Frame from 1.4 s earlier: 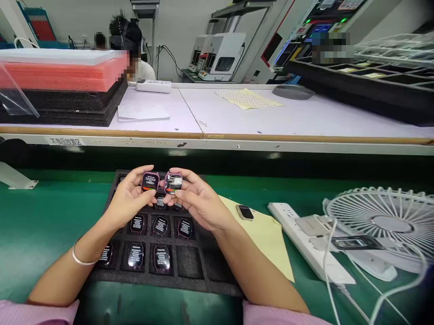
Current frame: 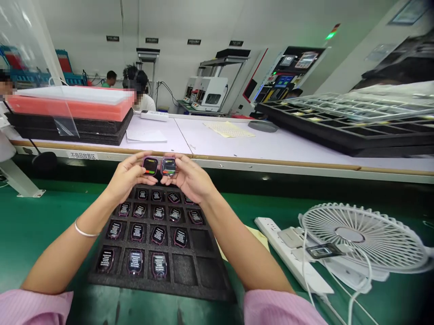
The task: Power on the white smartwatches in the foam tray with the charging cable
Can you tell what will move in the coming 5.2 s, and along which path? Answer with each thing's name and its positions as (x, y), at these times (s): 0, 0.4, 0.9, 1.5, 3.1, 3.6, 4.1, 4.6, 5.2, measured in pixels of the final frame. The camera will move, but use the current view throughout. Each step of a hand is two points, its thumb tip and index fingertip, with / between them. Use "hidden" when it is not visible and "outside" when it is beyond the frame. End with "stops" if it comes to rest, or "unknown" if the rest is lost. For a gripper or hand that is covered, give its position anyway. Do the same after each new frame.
purple smartwatch: (169, 166) (167, 116) (173, 101) (161, 191) (182, 194) (188, 207) (195, 223) (200, 250) (205, 275)
purple smartwatch: (151, 165) (148, 113) (152, 97) (145, 192) (127, 187) (144, 209) (160, 230) (177, 252) (170, 276)
left hand: (149, 171)/(152, 153) (153, 125)/(149, 93) (163, 109)/(156, 66) (150, 202)/(147, 181) (137, 191)/(135, 179) unknown
right hand: (173, 159)/(166, 156) (173, 107)/(168, 97) (178, 103)/(177, 71) (159, 204)/(156, 184) (178, 193)/(172, 185) unknown

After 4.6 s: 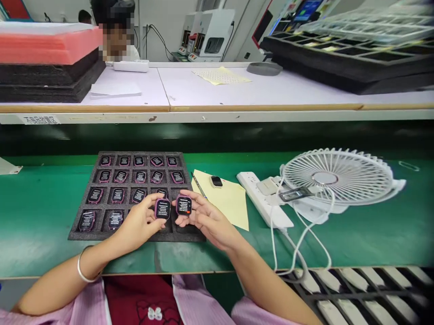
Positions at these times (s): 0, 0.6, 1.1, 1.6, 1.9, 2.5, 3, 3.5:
purple smartwatch: (184, 206) (188, 224) outside outside outside outside hidden hidden
purple smartwatch: (162, 209) (157, 228) (157, 228) (157, 228) (157, 228) (157, 228) hidden hidden
black foam tray of purple smartwatches: (139, 191) (139, 191) (125, 204) outside outside (29, 183) stops
left hand: (164, 222)/(165, 198) (135, 217)/(131, 195) (54, 229)/(67, 223) outside outside (37, 229)/(16, 213) (122, 233)/(141, 220) (185, 245)/(206, 242)
right hand: (185, 214)/(180, 193) (190, 229)/(185, 204) (178, 228)/(179, 213) (16, 282)/(30, 255) (72, 266)/(46, 256) (108, 207)/(103, 193) (51, 268)/(35, 267) (149, 251)/(156, 224)

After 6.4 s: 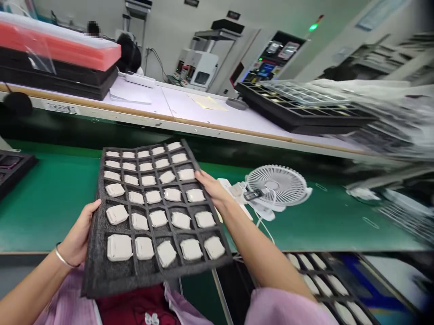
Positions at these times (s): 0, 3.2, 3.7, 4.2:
black foam tray of white smartwatches: (156, 208) (124, 216) (120, 213) (154, 200)
white charging cable: (238, 231) (238, 231) (237, 229) (250, 226)
left hand: (107, 203)/(121, 201) (81, 148)/(93, 153) (91, 155)/(95, 158) (177, 255)/(189, 209)
right hand: (190, 169)/(184, 172) (205, 171)/(190, 167) (230, 231)/(241, 225) (254, 265)/(244, 207)

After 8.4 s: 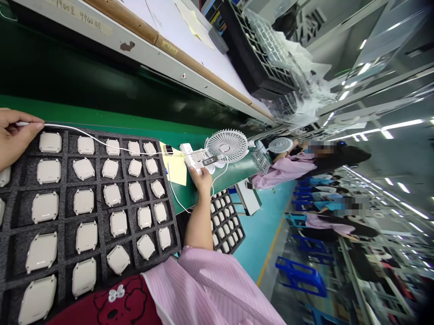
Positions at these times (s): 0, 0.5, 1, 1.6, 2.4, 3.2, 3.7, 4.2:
white charging cable: hidden hidden hidden (102, 156) (96, 136) (92, 141) (95, 139) (98, 139)
white charging cable: (178, 199) (178, 199) (174, 196) (187, 194) (210, 187) (203, 187) stops
white smartwatch: hidden hidden (5, 139) (1, 140) outside outside outside outside
right hand: (192, 164)/(199, 166) (183, 167)/(189, 172) (176, 171)/(178, 172) (165, 173)/(167, 175) (158, 148)/(153, 150) (153, 143)/(148, 146) stops

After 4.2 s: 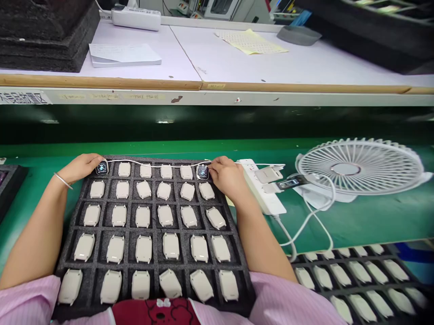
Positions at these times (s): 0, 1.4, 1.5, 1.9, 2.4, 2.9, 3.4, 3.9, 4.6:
white charging cable: (156, 165) (179, 149) (182, 149) (182, 149) (179, 149) (177, 150) (189, 147) (194, 146) (186, 142)
white charging cable: (302, 227) (297, 225) (301, 224) (294, 221) (295, 226) (283, 219) (270, 218) (268, 219) (281, 225)
white smartwatch: (186, 172) (187, 170) (188, 170) (182, 170) (184, 170) (168, 173) hidden hidden (185, 170)
left hand: (108, 158)/(105, 164) (128, 168)/(128, 163) (125, 159)/(126, 156) (124, 157)/(126, 164) (124, 160)/(126, 163) (124, 160)/(126, 167) (146, 173)/(149, 174) (144, 158)/(143, 161) (141, 156)/(140, 159)
right hand: (211, 169)/(206, 170) (196, 167)/(190, 169) (196, 164)/(190, 167) (190, 165)/(186, 167) (190, 161)/(183, 163) (176, 167)/(170, 169) (171, 165)/(167, 167) (171, 165)/(167, 166) (196, 153)/(190, 153)

